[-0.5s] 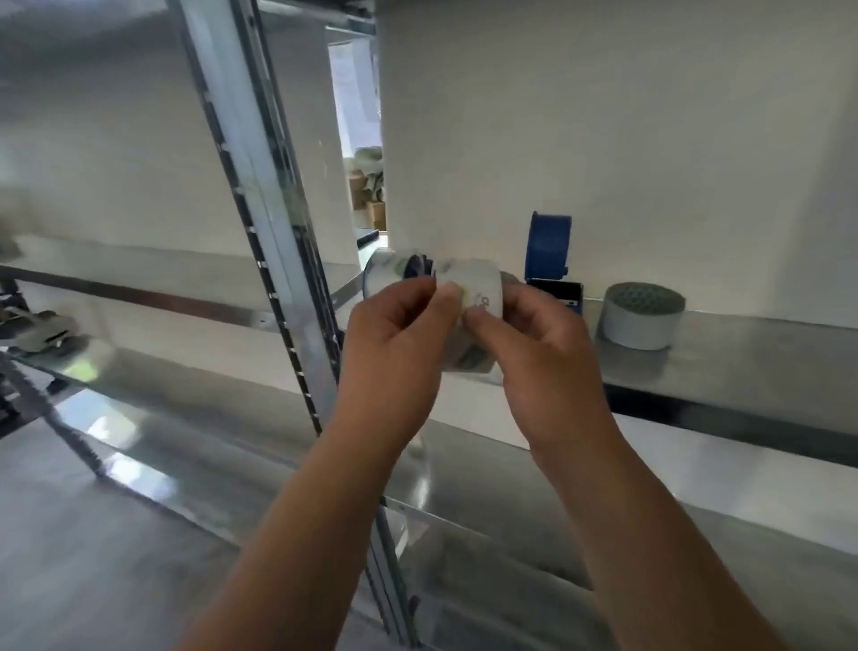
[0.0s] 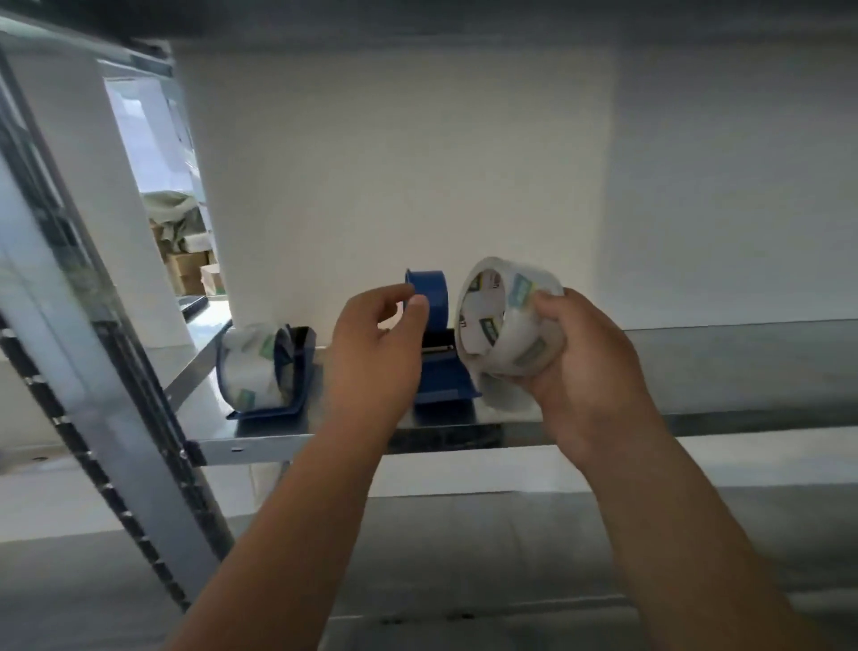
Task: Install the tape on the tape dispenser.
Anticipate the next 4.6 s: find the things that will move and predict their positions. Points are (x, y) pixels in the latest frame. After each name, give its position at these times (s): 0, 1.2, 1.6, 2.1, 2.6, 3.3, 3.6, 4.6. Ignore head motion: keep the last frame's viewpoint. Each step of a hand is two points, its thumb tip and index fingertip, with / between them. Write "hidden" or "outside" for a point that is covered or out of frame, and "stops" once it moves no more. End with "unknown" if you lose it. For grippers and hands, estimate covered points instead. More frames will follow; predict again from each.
clear printed packing tape roll: (508, 317) (432, 303) (427, 286) (429, 311) (418, 296) (432, 324) (434, 345) (451, 366)
blue tape dispenser: (436, 344) (426, 352) (421, 253) (412, 267) (398, 245) (412, 283) (419, 299) (435, 332)
left hand: (411, 294)/(411, 285) (398, 271)/(423, 309) (410, 239)/(426, 282) (449, 286)/(449, 335) (450, 285)/(450, 303) (474, 317)/(451, 332) (473, 349)/(451, 345) (455, 389)/(451, 367)
right hand: (528, 304)/(503, 299) (423, 296)/(419, 292) (422, 334)/(422, 288) (428, 323)/(426, 314) (459, 291)/(451, 271) (451, 267)/(444, 284) (460, 246)/(446, 258) (463, 192)/(443, 202)

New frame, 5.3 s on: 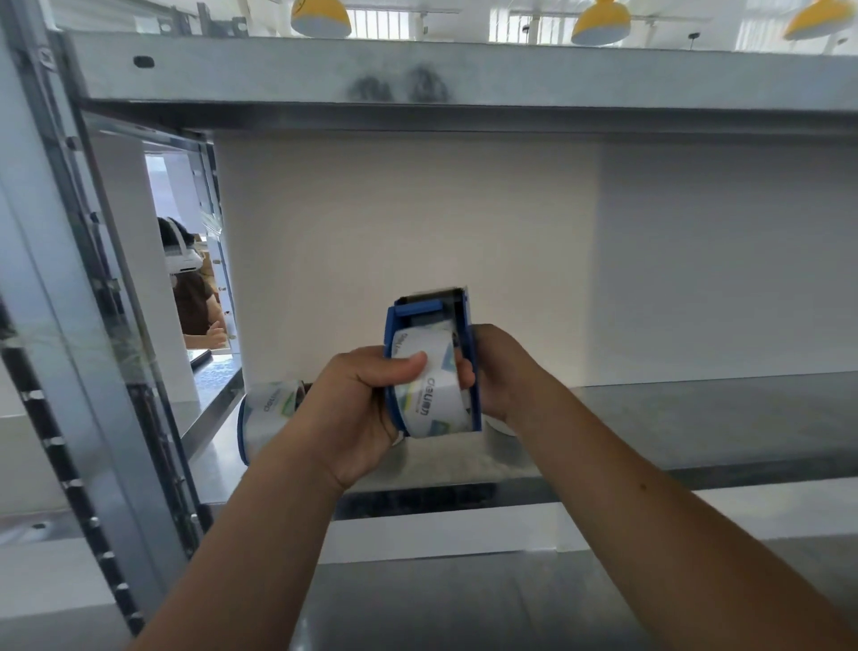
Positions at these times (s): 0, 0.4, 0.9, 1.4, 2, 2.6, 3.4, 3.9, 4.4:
clear printed packing tape roll: (430, 380) (439, 383) (454, 389) (460, 395) (461, 417) (457, 418) (450, 417) stops
blue tape dispenser: (432, 362) (437, 371) (447, 406) (450, 411) (455, 435) (450, 428) (450, 427) (439, 420) (439, 420)
left hand: (422, 364)/(460, 360) (433, 362)/(465, 358) (446, 339)/(436, 393) (453, 352)/(420, 387) (455, 373)/(426, 421) (457, 385)/(429, 428) (456, 383)/(429, 422) (413, 392)/(403, 395) (283, 452)/(251, 384)
right hand: (452, 346)/(453, 352) (477, 358)/(443, 362) (458, 399)/(438, 391) (482, 421)/(471, 427) (495, 433)/(487, 444) (494, 435)/(484, 437) (488, 423)/(477, 421) (497, 392)/(486, 391) (380, 455)/(407, 400)

